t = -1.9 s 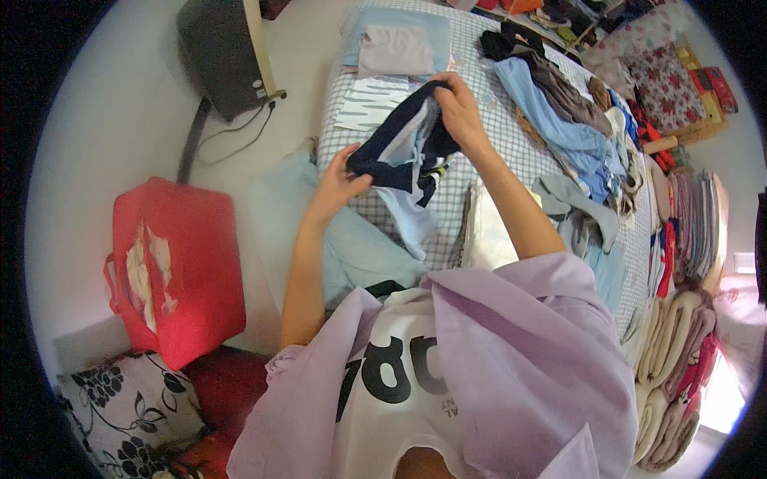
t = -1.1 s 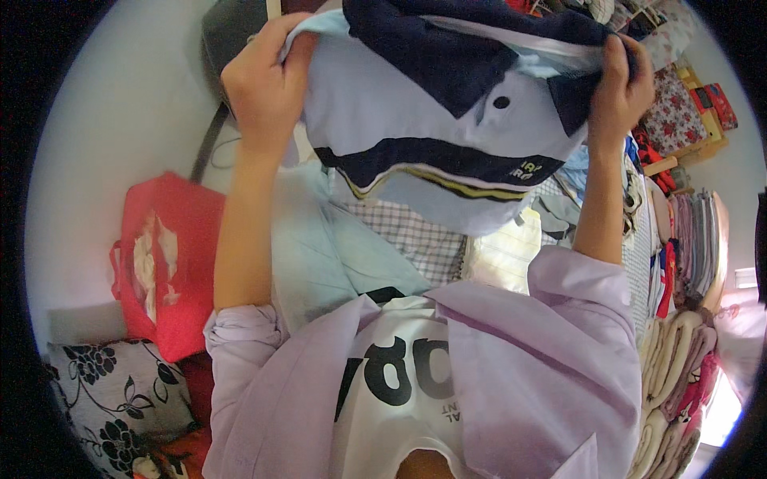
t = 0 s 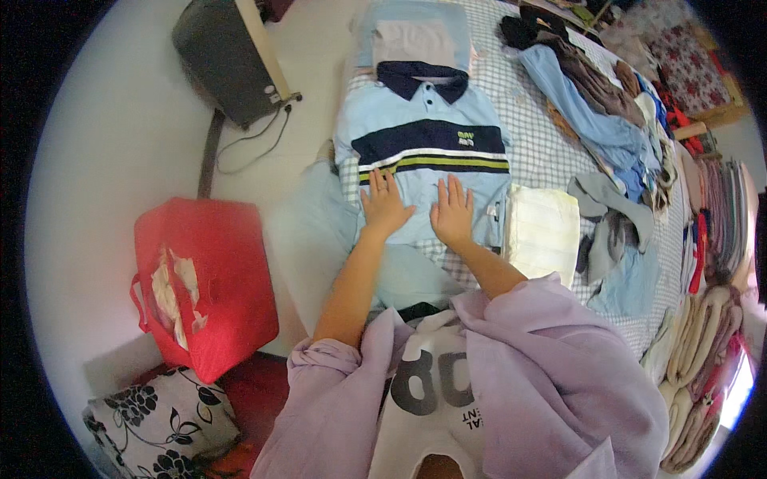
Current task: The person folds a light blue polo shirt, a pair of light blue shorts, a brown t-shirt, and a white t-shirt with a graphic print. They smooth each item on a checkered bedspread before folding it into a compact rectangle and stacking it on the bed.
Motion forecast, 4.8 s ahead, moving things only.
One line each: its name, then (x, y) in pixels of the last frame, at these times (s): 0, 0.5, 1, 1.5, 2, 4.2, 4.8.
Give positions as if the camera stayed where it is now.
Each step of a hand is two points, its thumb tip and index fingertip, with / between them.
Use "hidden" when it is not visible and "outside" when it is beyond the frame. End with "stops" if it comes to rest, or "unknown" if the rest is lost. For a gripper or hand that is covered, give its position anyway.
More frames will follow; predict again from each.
light blue polo shirt with navy collar: (425, 156) (425, 156) (425, 156) (425, 156) (425, 156) (567, 45) (443, 153)
folded white and pale yellow cloth stack: (542, 234) (542, 234) (531, 236) (555, 247) (576, 258) stops
left hand: (411, 208)/(385, 173) (407, 205)/(383, 170) (405, 199)/(380, 168) (408, 200)/(386, 169) (390, 241)/(387, 205) outside (336, 205)/(340, 203)
right hand: (436, 206)/(443, 183) (475, 208)/(494, 181) (550, 233)/(551, 231) (570, 256)/(568, 253) (522, 229)/(535, 206) (700, 87)/(687, 77) (520, 247)/(519, 240)

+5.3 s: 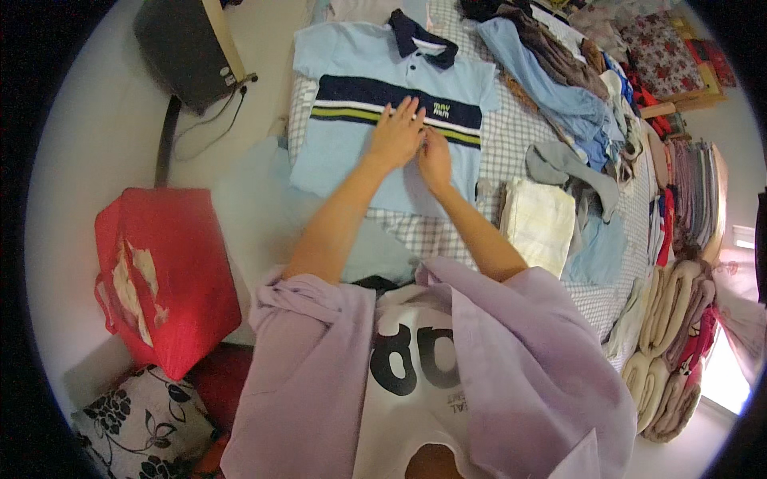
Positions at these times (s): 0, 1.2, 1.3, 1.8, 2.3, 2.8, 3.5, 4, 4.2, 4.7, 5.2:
light blue polo shirt with navy collar: (393, 114) (392, 116) (390, 118) (388, 146) (391, 152) (394, 156) (391, 156) (392, 159) (392, 156) stops
left hand: (419, 132)/(418, 111) (294, 164)/(290, 154) (294, 170)/(290, 159) (284, 185)/(292, 186) (324, 164)/(317, 162) (396, 72)/(383, 73) (371, 76)/(376, 78) (381, 86)/(367, 78) (377, 91)/(364, 69) (385, 53)/(369, 61) (358, 78)/(341, 76)
right hand: (420, 145)/(421, 129) (438, 193)/(438, 179) (453, 197)/(447, 188) (486, 203)/(480, 195) (453, 154)/(453, 155) (436, 104)/(438, 100) (469, 96)/(454, 97) (453, 95)/(452, 101) (437, 101)/(450, 92) (461, 62)/(454, 75) (477, 117)/(487, 113)

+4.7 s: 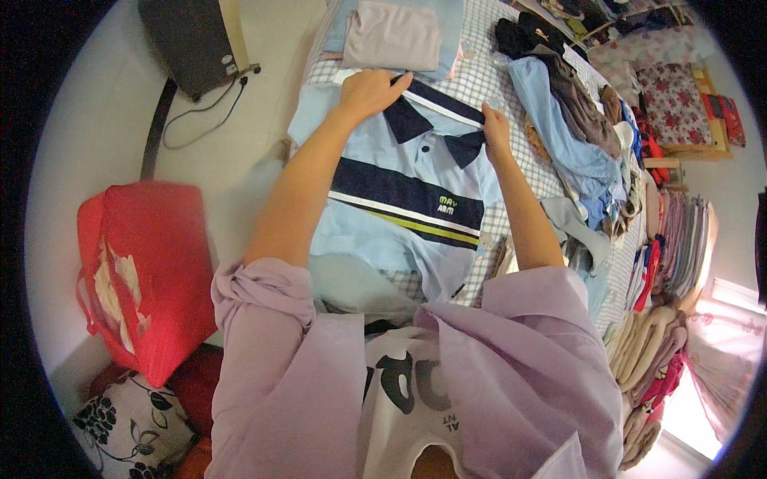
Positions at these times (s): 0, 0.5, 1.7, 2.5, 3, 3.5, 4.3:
light blue polo shirt with navy collar: (398, 189) (399, 188) (394, 191) (392, 197) (397, 193) (400, 190) (411, 150)
left hand: (409, 83)/(388, 86) (373, 102)/(353, 95) (458, 137)/(448, 117) (357, 117)/(349, 96) (332, 247)/(340, 229) (301, 227)/(308, 222) (325, 85)/(319, 79)
right hand: (487, 102)/(475, 113) (489, 159)/(498, 155) (483, 142)/(487, 142) (472, 137)/(479, 149) (410, 277)/(422, 261) (452, 280)/(451, 270) (515, 149)/(522, 150)

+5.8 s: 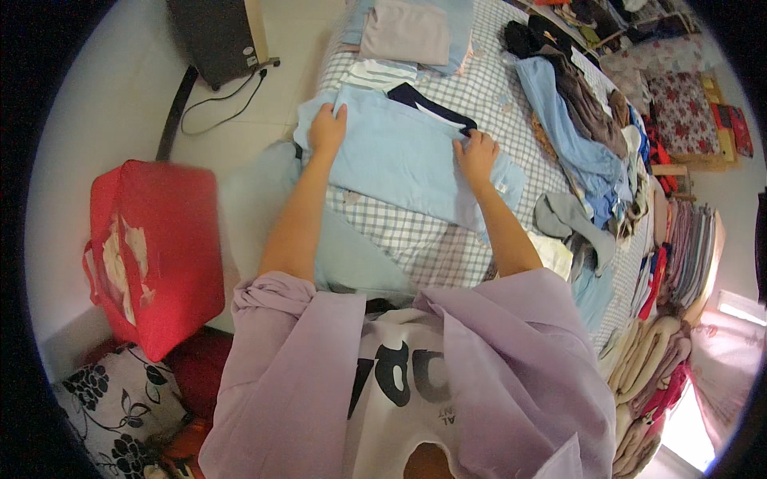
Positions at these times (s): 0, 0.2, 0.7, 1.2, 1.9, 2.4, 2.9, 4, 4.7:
light blue polo shirt with navy collar: (407, 158) (406, 157) (403, 154) (409, 150) (410, 160) (409, 160) (407, 161) (426, 167) (423, 166)
left hand: (346, 107)/(332, 107) (343, 103)/(336, 102) (341, 101)/(329, 108) (325, 149)/(316, 157) (329, 163)/(312, 165) (322, 155)/(317, 161) (328, 155)/(323, 149) (345, 178)/(350, 175) (352, 157)/(352, 139)
right hand: (456, 143)/(472, 132) (461, 149)/(476, 144) (466, 141)/(493, 132) (477, 214)/(485, 222) (484, 214)/(500, 213) (358, 129)/(370, 103) (345, 142)/(349, 112) (346, 112)/(363, 102) (352, 99)/(356, 89)

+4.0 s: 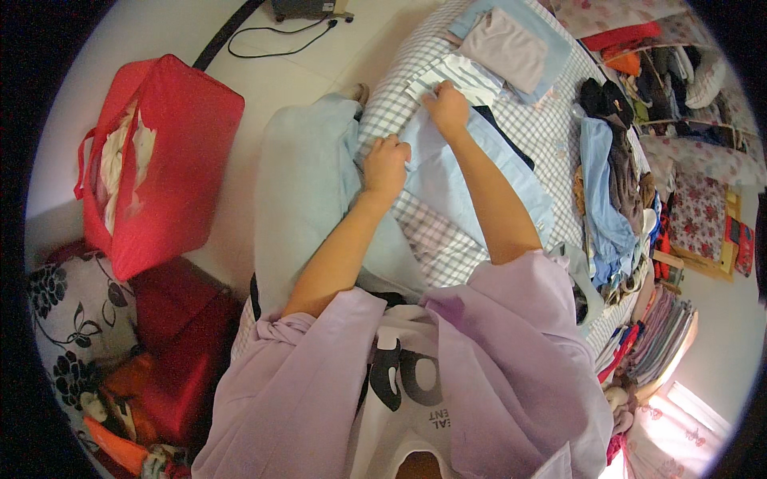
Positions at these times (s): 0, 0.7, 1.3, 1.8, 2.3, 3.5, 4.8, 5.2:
light blue polo shirt with navy collar: (473, 180) (475, 178) (471, 175) (471, 175) (471, 175) (459, 168) stops
left hand: (398, 159)/(405, 159) (416, 143)/(423, 126) (416, 202)/(401, 164) (406, 165)/(401, 135) (433, 181)/(427, 143) (507, 253)/(518, 230) (497, 250)/(510, 235) (502, 256)/(518, 239)
right hand: (420, 96)/(438, 94) (436, 87)/(444, 79) (423, 119)/(431, 94) (410, 141)/(423, 116) (458, 184)/(487, 173) (541, 228)/(541, 230) (517, 236)/(517, 225) (540, 219)/(545, 212)

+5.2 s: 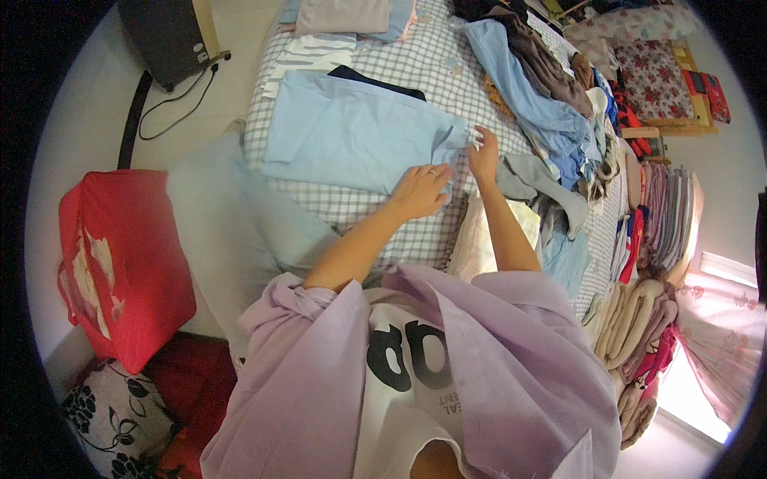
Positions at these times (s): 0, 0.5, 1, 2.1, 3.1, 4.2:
light blue polo shirt with navy collar: (363, 134) (356, 135) (362, 137) (358, 138) (348, 129) (335, 132)
left hand: (441, 198)/(449, 173) (437, 192)/(442, 185) (441, 166)/(436, 147) (434, 209)/(448, 183) (383, 158)/(384, 147) (294, 165)/(285, 167)
right hand: (468, 144)/(470, 134) (446, 122)/(450, 123) (466, 133)/(465, 141) (439, 144)/(450, 125) (424, 85)/(419, 84) (297, 76)/(318, 54)

